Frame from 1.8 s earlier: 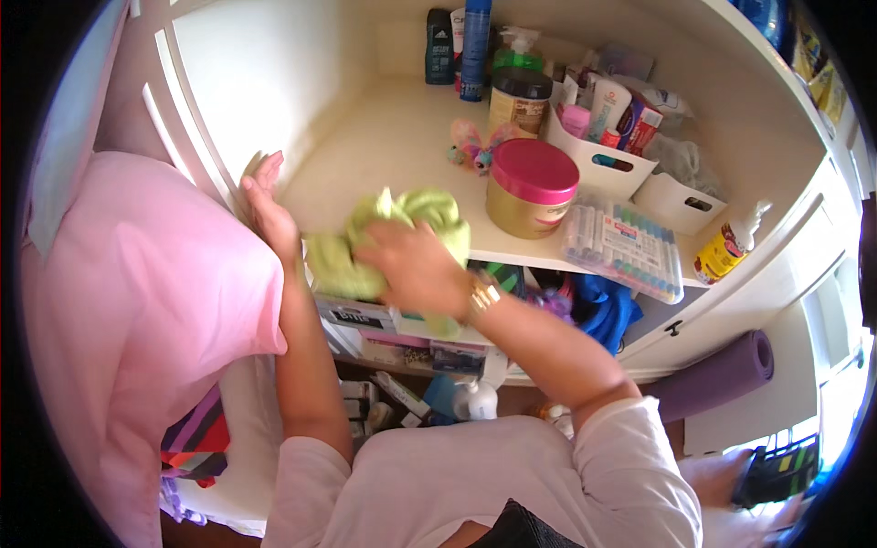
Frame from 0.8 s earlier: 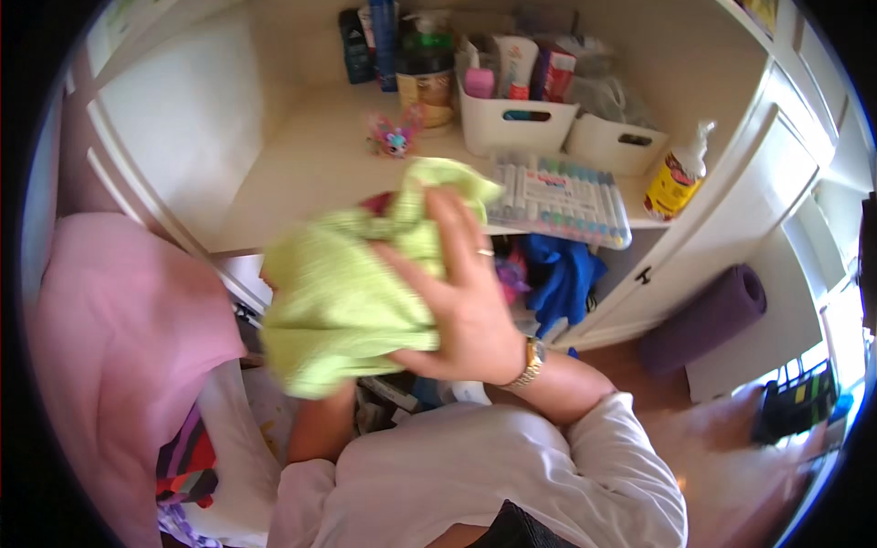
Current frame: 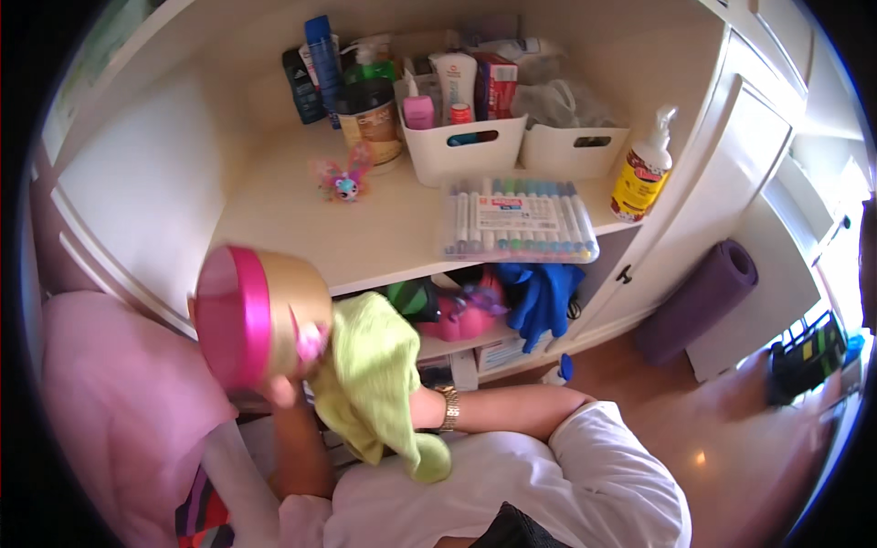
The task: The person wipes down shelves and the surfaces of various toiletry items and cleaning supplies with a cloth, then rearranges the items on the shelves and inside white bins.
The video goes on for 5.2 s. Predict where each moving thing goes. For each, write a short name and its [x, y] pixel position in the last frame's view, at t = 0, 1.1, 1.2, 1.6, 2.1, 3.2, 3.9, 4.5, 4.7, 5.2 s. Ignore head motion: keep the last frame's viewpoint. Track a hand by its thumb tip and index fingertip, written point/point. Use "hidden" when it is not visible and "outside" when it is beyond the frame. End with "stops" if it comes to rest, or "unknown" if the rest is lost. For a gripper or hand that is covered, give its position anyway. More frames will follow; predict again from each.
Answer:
green cleaning cloth: [373, 377] [602, 377] [597, 381] [554, 423] [505, 409] [488, 473] [522, 481] [532, 486] [533, 483] [483, 396]
gold jar with pink lid: [263, 315] hidden hidden hidden hidden hidden hidden hidden [391, 196] [391, 196]
large white pump bottle: [464, 410] [464, 410] [464, 410] [467, 414] [488, 427] [490, 512] [486, 528] outside [486, 546] [395, 487]
left hand: [301, 333]/[228, 279] [336, 335]/[288, 297] [371, 359]/[337, 338] [465, 408]/[443, 390] [493, 447]/[472, 412] [475, 509]/[476, 482] [461, 522]/[470, 501] [407, 536]/[433, 508] [434, 547]/[436, 511] [401, 523]/[318, 456]
right hand: [351, 368]/[341, 335] [598, 384]/[602, 349] [591, 389]/[599, 354] [559, 425]/[563, 409] [510, 407]/[506, 404] [484, 487]/[481, 464] [514, 494]/[506, 484] [511, 501]/[496, 493] [503, 497]/[489, 493] [460, 412]/[455, 397]

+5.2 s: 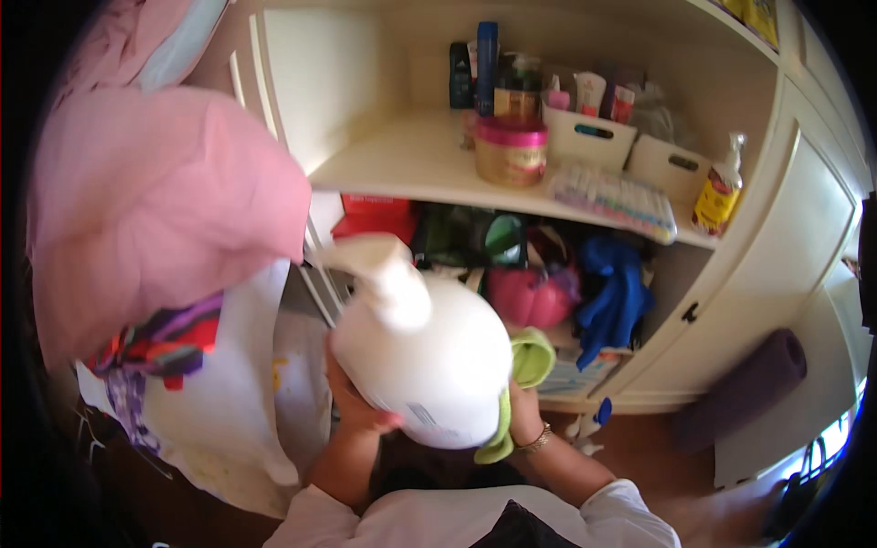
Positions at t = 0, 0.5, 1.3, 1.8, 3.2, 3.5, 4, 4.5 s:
green cleaning cloth: [523, 370] [538, 204] [490, 273] [482, 226] [473, 209] stops
large white pump bottle: [422, 353] [377, 84] [422, 72] [421, 73] [430, 77] stops
blue aerosol can: [486, 68] [486, 68] [486, 68] [486, 68] [484, 71] [427, 72] [410, 75] [409, 77]
left hand: [397, 418]/[352, 319] [384, 84]/[337, 83] [442, 106]/[414, 71] [439, 108]/[444, 72] [493, 95]/[474, 89] [432, 94]/[427, 90] [399, 73]/[388, 79] [383, 74]/[410, 85]
right hand: [496, 376]/[496, 364] [486, 224]/[498, 185] [486, 262]/[487, 243] [488, 235]/[477, 212] [479, 211]/[469, 190] [471, 211]/[461, 190] [473, 220]/[479, 182] [476, 219]/[466, 199]

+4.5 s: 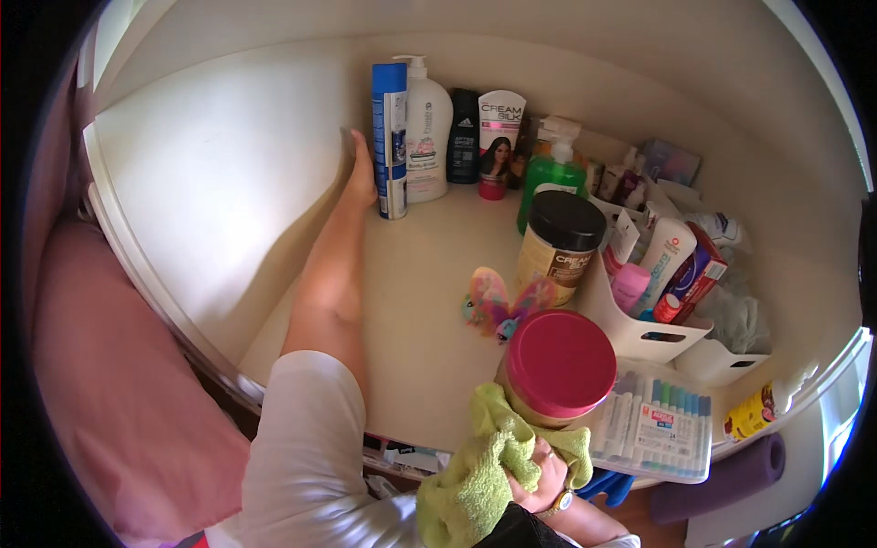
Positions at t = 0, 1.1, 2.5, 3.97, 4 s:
blue aerosol can: [391, 141] [362, 137] [379, 114] [377, 133] [375, 132]
left hand: [353, 130]/[392, 140] [384, 147]/[346, 133] [379, 162]/[372, 161] [384, 81]/[380, 60] [386, 79]/[381, 58]
right hand: [486, 462]/[477, 467] [491, 463]/[482, 460] [491, 471]/[490, 458] [481, 460]/[489, 445] [480, 460]/[489, 444]

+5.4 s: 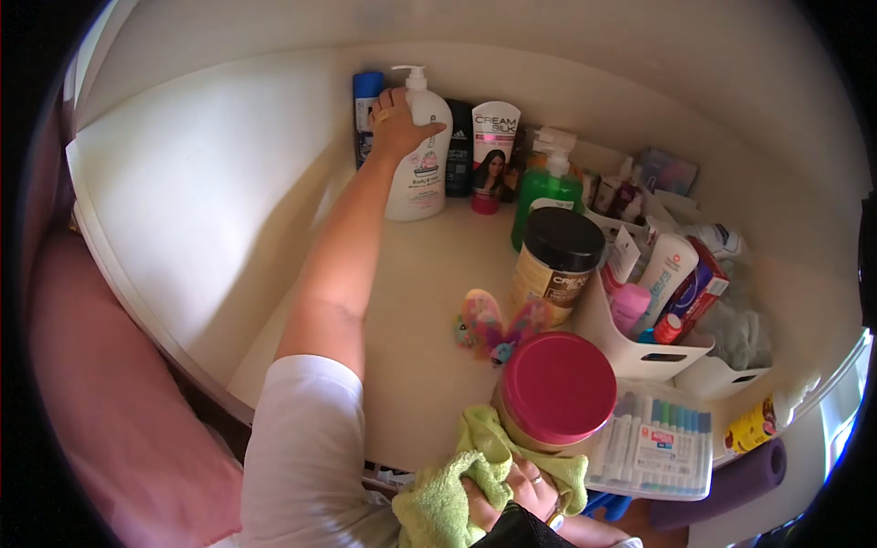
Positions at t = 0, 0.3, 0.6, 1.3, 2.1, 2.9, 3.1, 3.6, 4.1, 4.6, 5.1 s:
green cleaning cloth: [463, 482] [463, 482] [460, 495] outside outside [505, 544] outside outside outside [469, 514] [462, 515]
Head & Shoulders shampoo bottle: hidden hidden hidden outside outside outside outside outside [371, 545] [452, 178] [462, 160]
left hand: [440, 128]/[404, 86] [436, 127]/[401, 86] [435, 182]/[408, 113] [425, 490]/[412, 480] [420, 544]/[415, 523] outside outside outside [355, 369]/[314, 307] [451, 168]/[427, 149] [456, 190]/[443, 136]
right hand: [478, 482]/[466, 483] [477, 482]/[462, 482] [472, 473]/[461, 470] [575, 545]/[575, 525] outside [524, 535]/[517, 521] outside outside outside/[527, 538] [490, 502]/[474, 501] [481, 498]/[472, 511]

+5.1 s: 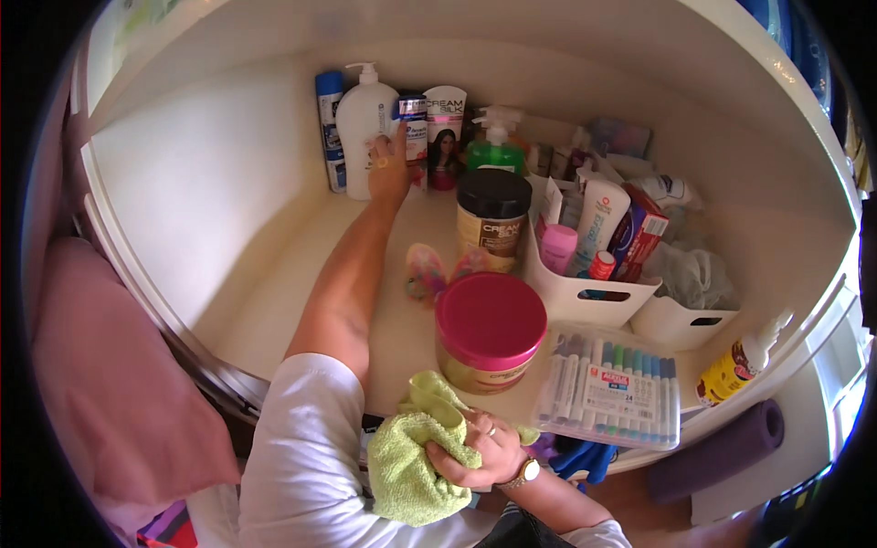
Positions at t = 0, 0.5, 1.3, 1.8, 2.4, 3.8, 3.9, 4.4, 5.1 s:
green cleaning cloth: [418, 455] [405, 440] outside outside outside outside [457, 544] [448, 500] [511, 330]
clear pump soap bottle: [556, 527] [556, 527] [556, 527] [550, 528] outside outside outside [184, 372] [226, 214]
cream jar with black lid: [492, 219] [492, 219] [492, 219] [492, 219] [492, 219] [492, 219] [492, 219] [492, 219] [444, 192]
left hand: [418, 171]/[402, 123] [418, 184]/[432, 158] outside/[410, 545] outside/[410, 547] outside outside outside [291, 287]/[234, 234] [323, 204]/[261, 195]
right hand: [439, 440]/[423, 447] [433, 445]/[419, 442] [571, 499]/[586, 490] [554, 529]/[558, 520] outside outside outside [461, 458]/[467, 417] [457, 208]/[472, 171]

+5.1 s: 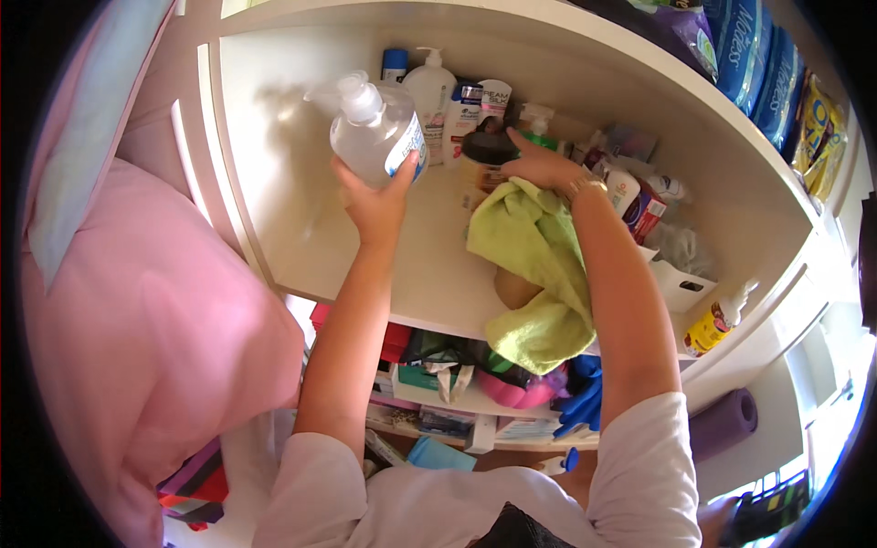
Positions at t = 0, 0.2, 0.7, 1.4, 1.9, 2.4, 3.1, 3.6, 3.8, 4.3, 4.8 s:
green cleaning cloth: [537, 274] [531, 302] [476, 369] [473, 386] [463, 386] [448, 382] [367, 327] [428, 348] [438, 341] [436, 348] [432, 351]
clear pump soap bottle: [377, 134] [377, 138] [538, 132] [522, 168] stops
cream jar with black lid: [488, 162] [454, 158] [454, 158] [454, 158] [457, 165] [403, 166] [297, 302] [352, 164] [415, 126] [430, 147] [431, 142]
left hand: [411, 152]/[346, 138] [419, 158]/[365, 131] [541, 159]/[513, 123] [521, 187]/[516, 169] [483, 150]/[437, 103] [428, 171]/[389, 152] [371, 325]/[300, 276] [373, 172]/[335, 157] [442, 125]/[395, 112] [442, 155]/[413, 135] [439, 136]/[403, 125]
right hand: [506, 173]/[513, 148] [555, 214]/[553, 173] [458, 359]/[452, 347] [449, 365]/[448, 349] [437, 373]/[451, 351] [496, 303]/[500, 315] [377, 247]/[345, 205] [442, 335]/[450, 319] [432, 353]/[438, 337] [438, 363]/[442, 341] [437, 360]/[443, 339]

